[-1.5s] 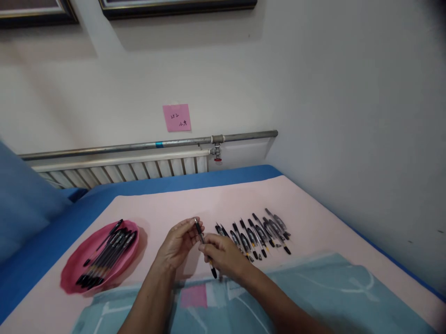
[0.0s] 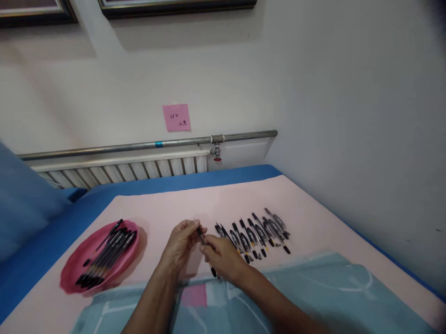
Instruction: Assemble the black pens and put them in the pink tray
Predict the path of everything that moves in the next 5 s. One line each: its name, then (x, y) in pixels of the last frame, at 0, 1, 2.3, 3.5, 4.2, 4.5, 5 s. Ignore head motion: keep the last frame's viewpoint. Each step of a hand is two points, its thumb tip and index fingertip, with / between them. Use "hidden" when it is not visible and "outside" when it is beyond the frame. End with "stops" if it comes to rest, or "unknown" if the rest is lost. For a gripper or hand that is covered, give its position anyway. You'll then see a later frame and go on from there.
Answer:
black gel pen: (207, 250) (206, 248) (215, 236) (207, 242) (207, 241) (133, 218) hidden
clear and black pen cap: hidden hidden (192, 218) (193, 222) (195, 221) (135, 208) hidden
left hand: (198, 219)/(198, 224) (199, 220)/(201, 223) (190, 221)/(189, 221) (199, 223)/(201, 227) (203, 221)/(204, 227) (142, 212)/(141, 204) (141, 223)/(137, 217)
right hand: (203, 246)/(206, 255) (204, 246)/(205, 254) (212, 235)/(216, 246) (206, 245)/(209, 254) (206, 238)/(209, 248) (206, 237)/(205, 244) (229, 228)/(227, 231)

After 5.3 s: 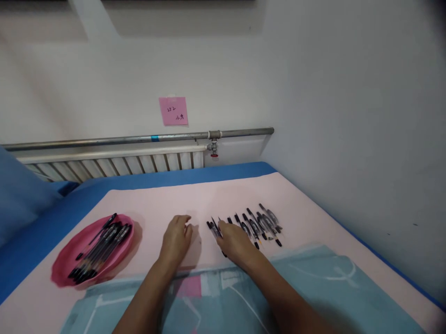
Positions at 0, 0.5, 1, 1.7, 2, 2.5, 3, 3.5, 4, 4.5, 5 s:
clear pen barrel with black grip: (216, 238) (213, 239) (212, 240) (213, 244) (207, 247) (231, 212) (230, 210) (229, 211) (229, 210) (229, 209) (221, 219)
black ink refill: hidden hidden hidden hidden hidden (227, 239) (227, 239) (227, 239) (227, 239) (226, 238) (188, 218)
left hand: (190, 225)/(193, 217) (196, 229)/(199, 226) (195, 230)/(197, 226) (194, 231)/(195, 229) (194, 230)/(196, 229) (206, 232)/(213, 229) (214, 229)/(214, 231) (216, 225)/(211, 226) (215, 217)/(211, 217) (212, 223)/(209, 224) (180, 205)/(177, 209)
right hand: (222, 236)/(219, 233) (220, 241)/(214, 237) (218, 238)/(215, 236) (220, 237)/(217, 239) (215, 248)/(210, 245) (230, 215)/(230, 213) (229, 214)/(229, 212) (228, 215)/(229, 213) (228, 216)/(228, 213) (228, 216)/(228, 213) (220, 224)/(219, 225)

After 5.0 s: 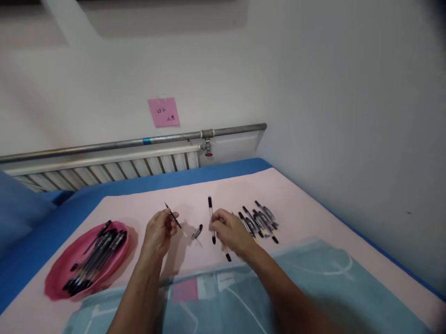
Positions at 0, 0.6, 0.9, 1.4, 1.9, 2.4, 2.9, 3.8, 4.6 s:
clear pen barrel with black grip: (212, 221) (193, 239) (194, 240) (194, 242) (194, 242) (197, 240) stops
black ink refill: (178, 223) (157, 216) (159, 217) (158, 218) (158, 218) (158, 218) (163, 213) (163, 212) (172, 215)
left hand: (173, 209)/(170, 212) (154, 210)/(155, 208) (156, 209)/(157, 208) (157, 210)/(158, 209) (157, 209)/(158, 209) (161, 208)/(160, 212) (175, 211)/(175, 216) (174, 211)/(174, 214) (182, 214)/(186, 218)
right hand: (214, 225)/(213, 227) (199, 244)/(196, 246) (200, 245)/(196, 246) (201, 246)/(197, 248) (202, 246)/(198, 248) (204, 242)/(202, 244) (204, 242)/(202, 245) (204, 241)/(202, 243) (202, 239)/(199, 241)

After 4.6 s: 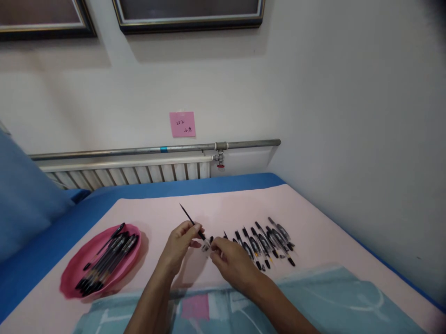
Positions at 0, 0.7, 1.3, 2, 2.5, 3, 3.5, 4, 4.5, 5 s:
clear pen barrel with black grip: (212, 250) (211, 246) (211, 244) (213, 246) (213, 245) (210, 247) (217, 242) (218, 243) (212, 247) (211, 249)
black ink refill: (194, 224) (209, 240) (208, 238) (210, 240) (210, 240) (208, 243) (214, 237) (215, 238) (208, 245) (207, 247)
small silver pen tip: hidden hidden hidden hidden hidden (200, 267) (196, 258) (192, 248) (188, 238) (188, 239)
left hand: (199, 224)/(201, 227) (159, 268)/(155, 268) (163, 277)/(164, 272) (169, 269)/(169, 268) (174, 259)/(173, 262) (183, 244)/(181, 242) (209, 257)/(209, 259) (208, 257)/(209, 260) (188, 240)/(187, 236) (186, 241)/(186, 237)
right hand: (215, 251)/(213, 254) (210, 247)/(209, 249) (212, 248)/(211, 250) (212, 247)/(211, 249) (213, 247)/(212, 249) (215, 250)/(212, 252) (219, 244)/(216, 245) (220, 243)/(217, 245) (217, 251)/(211, 251) (218, 252)/(212, 252)

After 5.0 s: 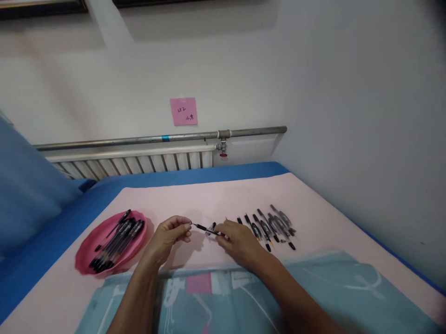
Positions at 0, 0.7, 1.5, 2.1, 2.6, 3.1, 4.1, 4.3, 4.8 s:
clear pen barrel with black grip: (214, 234) (207, 238) (204, 238) (205, 235) (204, 236) (205, 237) (204, 237) (204, 236) (201, 239)
left hand: (189, 226)/(190, 222) (187, 222)/(188, 223) (189, 217)/(188, 223) (192, 218)/(191, 223) (188, 215)/(190, 221) (189, 216)/(190, 219) (190, 218)/(190, 218) (189, 216)/(190, 215) (186, 217)/(185, 218)
right hand: (220, 236)/(215, 236) (214, 241)/(205, 240) (207, 242)/(204, 247) (208, 239)/(205, 244) (207, 237)/(206, 244) (206, 238)/(205, 245) (206, 238)/(206, 246) (206, 238)/(207, 246) (202, 240)/(198, 242)

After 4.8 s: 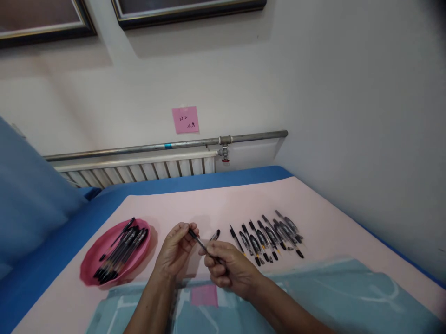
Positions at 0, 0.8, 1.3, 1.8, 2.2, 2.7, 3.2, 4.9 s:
clear pen barrel with black grip: (206, 249) (237, 235) (222, 232) (215, 242) (215, 238) (219, 241) (219, 242) (108, 234)
clear and black pen cap: (215, 237) (215, 237) (203, 220) (193, 219) (197, 222) (204, 227) (206, 229) (115, 221)
small silver pen tip: (189, 228) (225, 200) (209, 214) (200, 226) hidden hidden hidden hidden
left hand: (190, 225)/(189, 227) (212, 223)/(212, 224) (203, 219)/(203, 219) (190, 220)/(189, 216) (200, 220)/(199, 220) (209, 224)/(206, 228) (211, 226)/(209, 229) (121, 226)/(116, 229)
right hand: (206, 249)/(203, 252) (228, 220)/(233, 226) (220, 233)/(223, 238) (213, 242)/(215, 248) (215, 241)/(217, 248) (214, 240)/(216, 246) (216, 241)/(218, 247) (212, 241)/(212, 248)

